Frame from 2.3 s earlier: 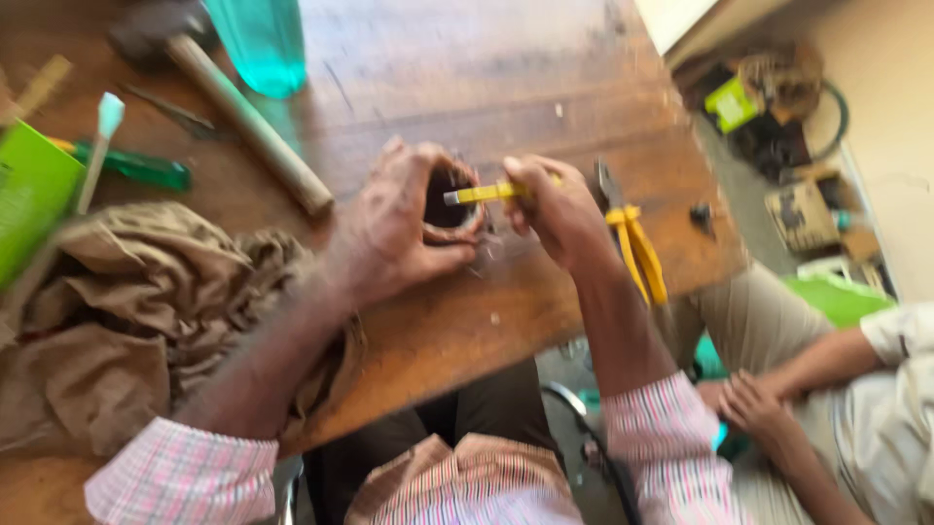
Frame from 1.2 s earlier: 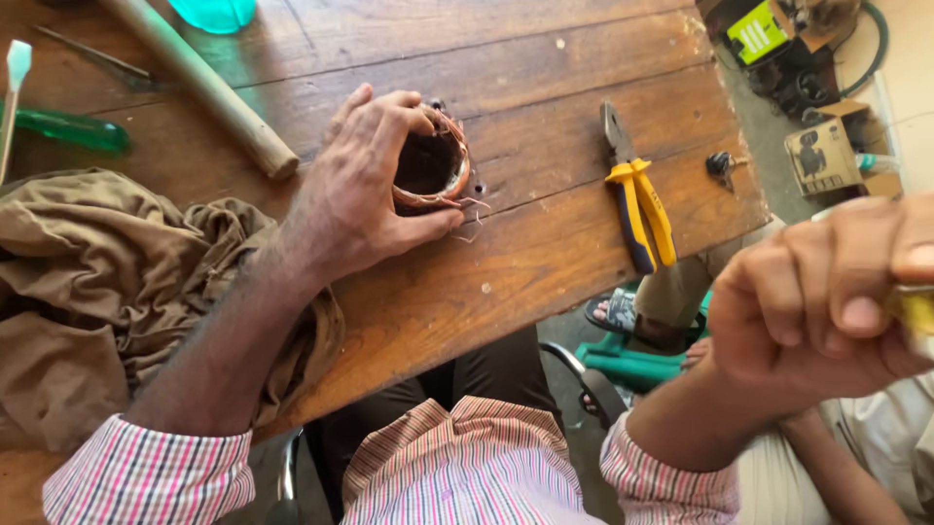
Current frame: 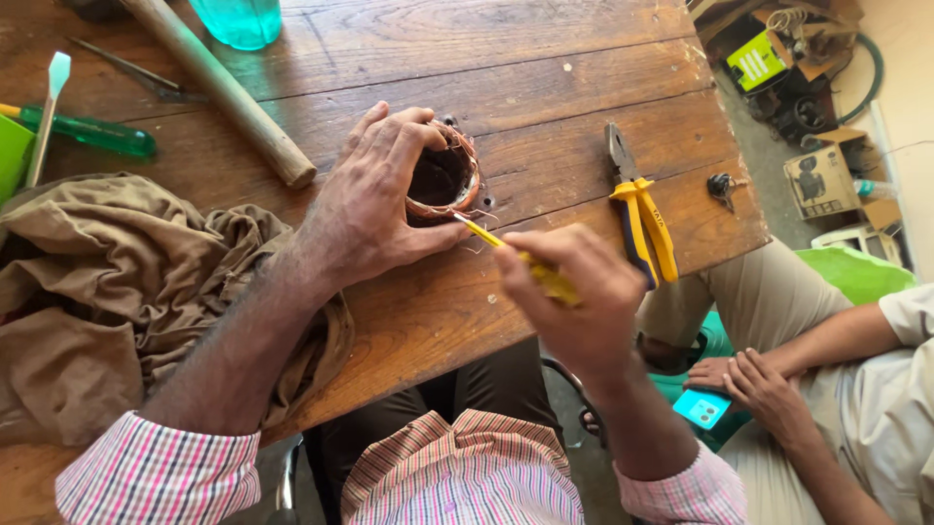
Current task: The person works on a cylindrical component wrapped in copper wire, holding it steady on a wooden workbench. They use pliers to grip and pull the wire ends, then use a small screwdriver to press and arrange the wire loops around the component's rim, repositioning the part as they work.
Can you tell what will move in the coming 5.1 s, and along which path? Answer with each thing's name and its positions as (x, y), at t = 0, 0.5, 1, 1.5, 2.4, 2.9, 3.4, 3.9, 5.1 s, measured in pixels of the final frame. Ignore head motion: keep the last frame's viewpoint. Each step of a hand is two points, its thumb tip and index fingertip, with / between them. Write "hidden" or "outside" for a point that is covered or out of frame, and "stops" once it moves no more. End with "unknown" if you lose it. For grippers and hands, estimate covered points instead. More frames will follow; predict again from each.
small yellow screwdriver: (522, 261) (500, 268) (487, 271) (485, 273) (479, 284) (527, 238) (540, 220) (555, 215) (502, 213)
left hand: (466, 234)/(439, 140) (468, 237)/(444, 133) (466, 237)/(442, 133) (464, 233)/(445, 136) (470, 234)/(455, 136) (468, 232)/(444, 123) (466, 234)/(445, 132) (466, 235)/(445, 134) (457, 210)/(447, 214)
right hand: (515, 247)/(523, 235) (477, 259)/(487, 244) (471, 264)/(482, 251) (477, 261)/(488, 252) (460, 266)/(466, 252) (510, 221)/(500, 217) (548, 207)/(534, 207) (562, 200)/(557, 199) (476, 244)/(475, 214)

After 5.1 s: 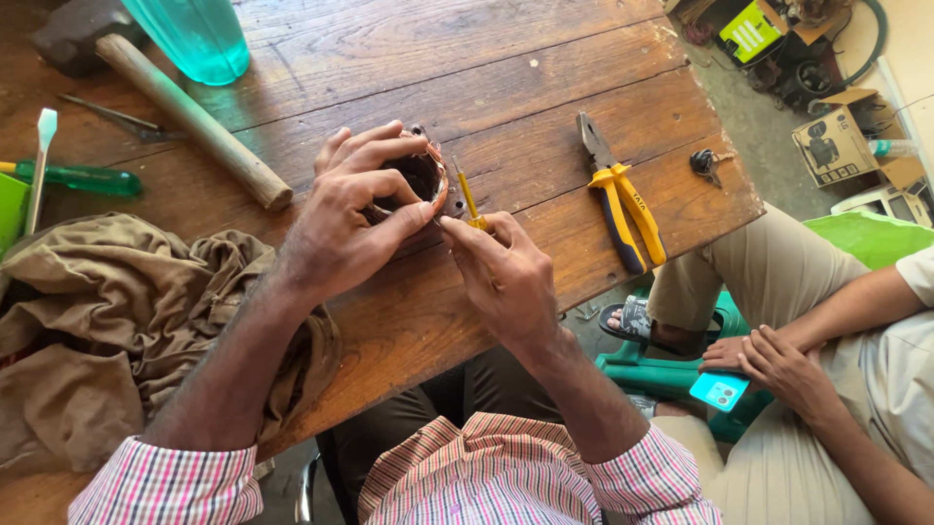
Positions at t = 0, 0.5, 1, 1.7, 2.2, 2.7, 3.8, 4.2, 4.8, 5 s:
copper-wound motor stator: (407, 178) (404, 179) (457, 220) (456, 220) (460, 230) (463, 228) (461, 225) (457, 226) stops
small yellow screwdriver: (473, 211) (499, 202) (542, 287) (501, 272) (491, 285) (488, 282) (464, 271) (489, 287) stops
left hand: (429, 213)/(421, 218) (438, 239)/(383, 122) (446, 248)/(488, 197) (451, 257)/(482, 194) (459, 287)/(471, 188) (458, 272)/(473, 184) (460, 287)/(470, 186) (455, 294)/(470, 174) (450, 288)/(460, 165) (454, 287)/(464, 167)
right hand: (451, 244)/(446, 214) (482, 236)/(472, 191) (528, 289)/(527, 268) (483, 286)/(483, 269) (477, 296)/(476, 278) (480, 293)/(477, 276) (480, 293)/(487, 286) (481, 296)/(478, 278) (483, 296)/(480, 267) (474, 291)/(476, 266)

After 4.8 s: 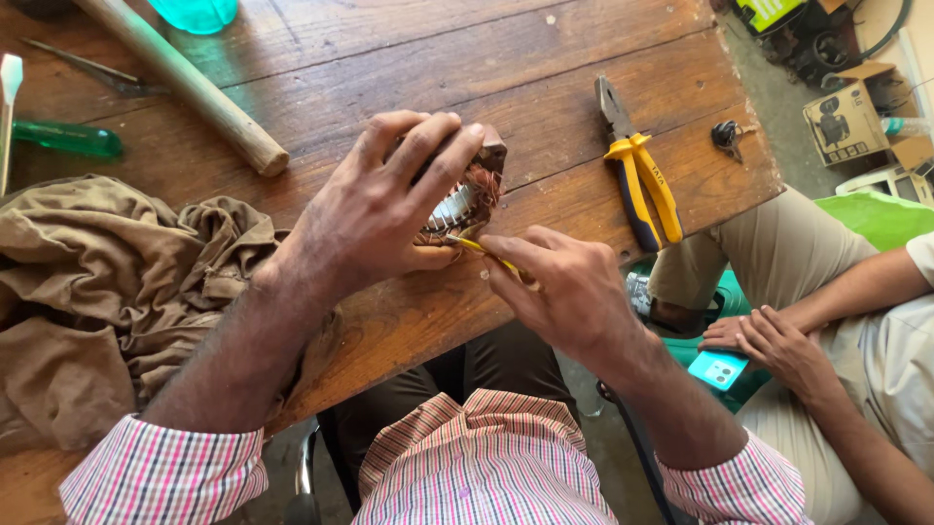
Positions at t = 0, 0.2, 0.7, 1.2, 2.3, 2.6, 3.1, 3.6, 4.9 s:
copper-wound motor stator: (460, 193) (461, 194) (465, 191) (427, 152) (420, 137) (412, 133) (411, 134) (432, 127) (427, 131)
small yellow screwdriver: (499, 260) (504, 261) (493, 262) (482, 219) (597, 130) (562, 181) (476, 173) (488, 159) (433, 35)
left hand: (455, 262)/(472, 129) (460, 261)/(477, 131) (460, 264)/(475, 125) (448, 227)/(415, 61) (458, 199)/(438, 145) (449, 168)/(435, 155) (455, 178)/(443, 149) (473, 196)/(434, 53) (432, 137)/(414, 125)
right hand: (491, 271)/(489, 241) (483, 265)/(485, 240) (474, 261)/(473, 241) (485, 205)/(473, 217) (613, 101)/(582, 103) (561, 152)/(532, 146) (451, 166)/(446, 148) (490, 113)/(467, 125) outside/(366, 2)

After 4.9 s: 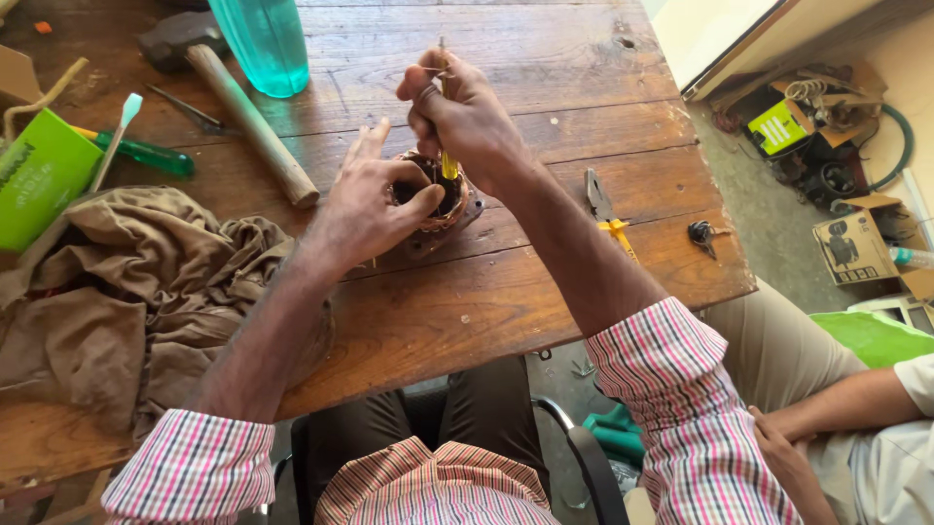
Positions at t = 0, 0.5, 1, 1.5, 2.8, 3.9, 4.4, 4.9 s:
small yellow screwdriver: (445, 124) (531, 222) (485, 254) (455, 250) (471, 218) (476, 235) (475, 217) (474, 231)
left hand: (436, 201)/(425, 190) (428, 209)/(427, 199) (437, 200)/(430, 193) (433, 205)/(424, 203) (433, 195)/(424, 170) stops
right hand: (405, 70)/(397, 95) (510, 232)/(503, 189) (470, 255)/(468, 234) (469, 281)/(455, 240) (474, 221)/(470, 218) (453, 239)/(460, 232) (461, 225)/(459, 216) (455, 235)/(457, 225)

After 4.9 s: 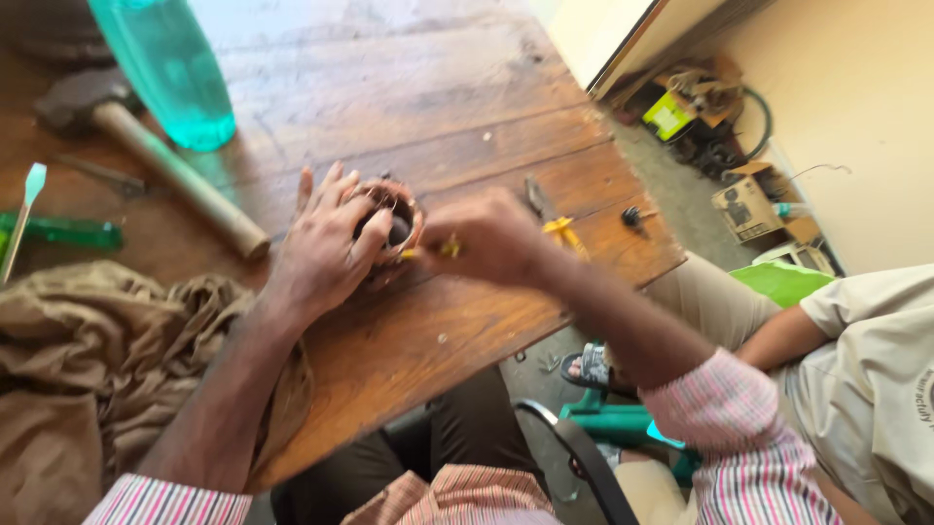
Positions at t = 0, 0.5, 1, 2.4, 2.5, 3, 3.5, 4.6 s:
left hand: (384, 219)/(378, 200) (388, 230)/(378, 204) (387, 231)/(384, 207) (389, 226)/(383, 207) (389, 225)/(381, 207) (383, 221)/(377, 205) (373, 215)/(375, 210) (415, 257)/(403, 241)
right hand: (419, 257)/(418, 247) (428, 250)/(428, 247) (429, 242)/(428, 241) (426, 250)/(436, 258) (428, 251)/(439, 262) (410, 272)/(423, 251) (400, 277)/(416, 263) (425, 256)/(424, 230)

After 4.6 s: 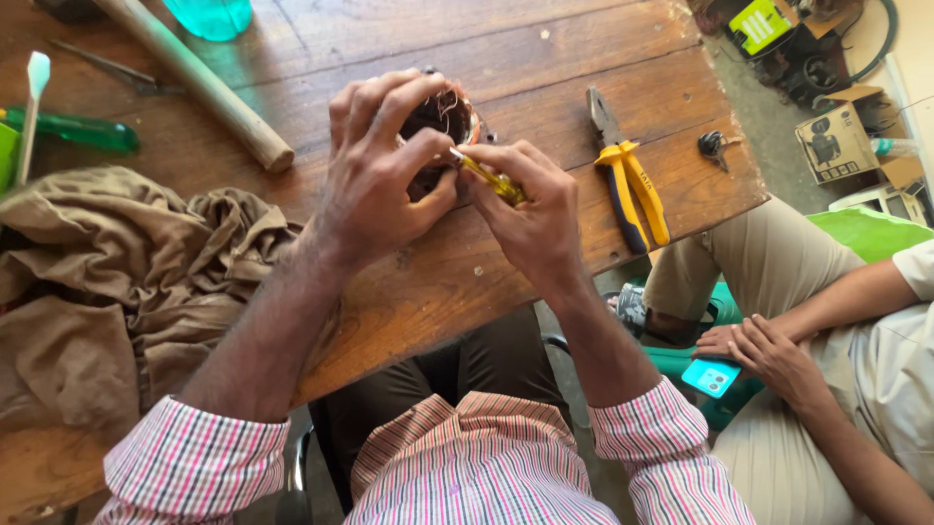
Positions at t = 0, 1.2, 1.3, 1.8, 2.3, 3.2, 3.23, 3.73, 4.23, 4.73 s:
small yellow screwdriver: (489, 176) (485, 184) (483, 181) (498, 175) (477, 156) (494, 168) (497, 164) (537, 111) (445, 11) (467, 23)
left hand: (453, 176)/(440, 155) (435, 149)/(432, 136) (434, 146)/(431, 137) (424, 125)/(418, 120) (433, 115)/(423, 105) (462, 178)/(443, 78) (460, 180)/(443, 78) (471, 180)/(441, 72) (473, 192)/(437, 132) (456, 209)/(430, 156)
right hand: (464, 174)/(466, 143) (463, 175)/(468, 162) (460, 176)/(466, 164) (468, 170)/(472, 154) (439, 153)/(436, 129) (455, 171)/(439, 188) (451, 177)/(438, 197) (556, 64)/(520, 86) outside/(404, 22) outside/(420, 22)

